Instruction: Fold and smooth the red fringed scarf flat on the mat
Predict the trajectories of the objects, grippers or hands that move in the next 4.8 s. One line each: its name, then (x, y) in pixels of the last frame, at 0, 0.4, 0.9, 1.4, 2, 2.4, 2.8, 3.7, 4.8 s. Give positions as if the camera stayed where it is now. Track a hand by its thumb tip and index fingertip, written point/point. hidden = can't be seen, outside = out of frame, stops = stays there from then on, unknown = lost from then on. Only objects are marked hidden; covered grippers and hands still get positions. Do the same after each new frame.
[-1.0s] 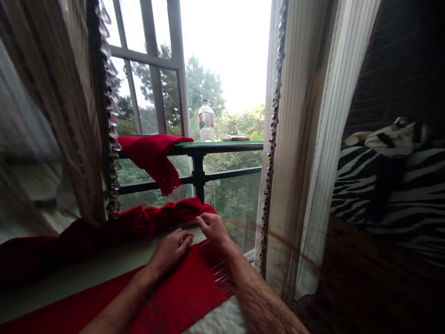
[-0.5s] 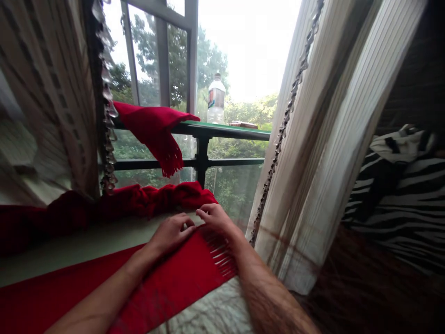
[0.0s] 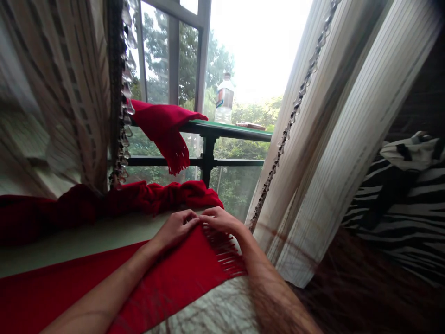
red fringed scarf: (118, 289) (115, 291) (115, 293) (108, 298) (108, 294) (114, 294) (112, 295) (110, 285) (107, 288)
left hand: (201, 218)/(199, 223) (198, 217)/(198, 221) (199, 221)/(201, 224) (197, 222)/(198, 223) (196, 225)/(196, 226) (196, 229)/(197, 230) (197, 257)/(204, 234) (211, 281)/(223, 258) (213, 276)/(215, 282)
right hand: (198, 218)/(201, 223) (195, 228)/(198, 229) (199, 225)/(204, 227) (198, 238)/(203, 233) (200, 209)/(199, 206) (202, 205)/(198, 206) (200, 206)/(196, 208) (196, 208)/(197, 209) (199, 214)/(195, 215)

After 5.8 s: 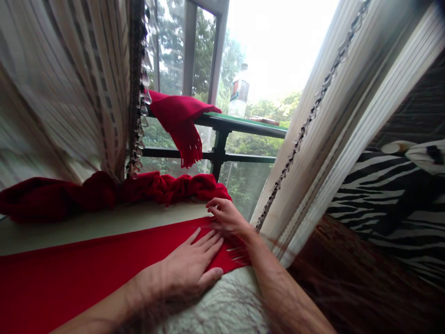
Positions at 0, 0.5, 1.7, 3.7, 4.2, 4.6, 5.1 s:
red fringed scarf: (125, 267) (32, 295) stops
left hand: (224, 274)/(227, 242) (161, 237)/(171, 218) (133, 303)/(144, 238) (139, 280)/(149, 240) (132, 287)/(149, 244) (132, 294)/(147, 245) (134, 296)/(148, 243)
right hand: (206, 208)/(208, 208) (201, 209)/(202, 211) (145, 280)/(149, 235) unknown

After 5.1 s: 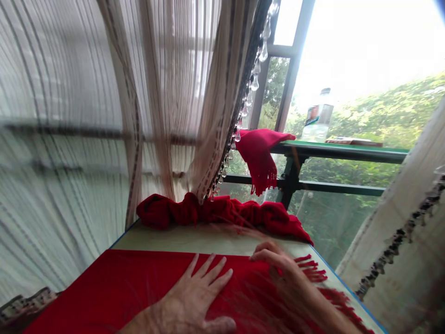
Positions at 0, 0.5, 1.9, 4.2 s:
left hand: outside/(235, 271) (233, 330)/(235, 272) (223, 293)/(218, 254) (150, 281)/(159, 256)
right hand: (271, 272)/(251, 265) (268, 259)/(255, 263) (241, 290)/(232, 262) unknown

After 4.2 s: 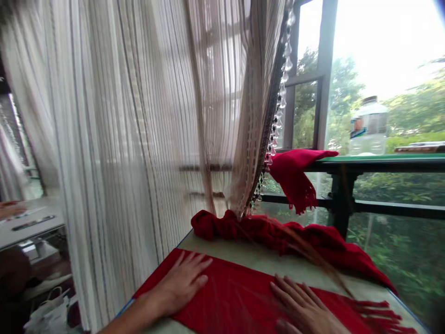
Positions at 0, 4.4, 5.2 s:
left hand: (204, 274)/(209, 258) (269, 311)/(270, 275) (269, 312)/(268, 275)

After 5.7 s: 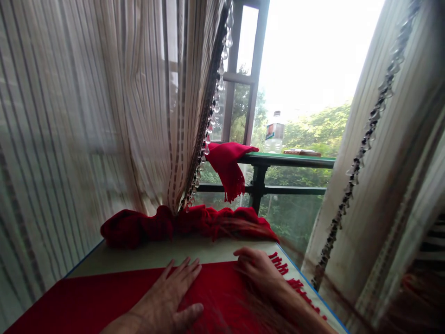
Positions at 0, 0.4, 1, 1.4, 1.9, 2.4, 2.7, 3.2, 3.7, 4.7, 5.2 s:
right hand: (243, 260)/(233, 257) (242, 261)/(232, 260) (242, 262)/(231, 259) (243, 263)/(232, 261) (243, 263)/(232, 261) (243, 261)/(233, 259) (210, 308)/(202, 269) (213, 319)/(213, 270) (227, 302)/(225, 265) outside/(223, 273) outside/(213, 273)

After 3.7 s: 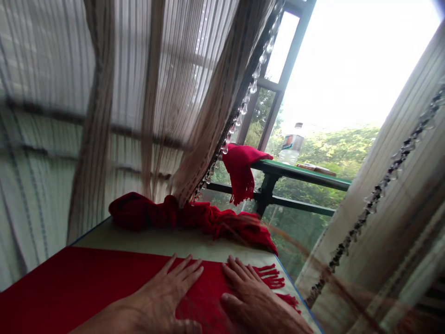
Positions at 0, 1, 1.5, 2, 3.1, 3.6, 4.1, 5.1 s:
right hand: (222, 301)/(223, 265) outside/(220, 272) outside/(211, 270) (246, 307)/(241, 264) unknown

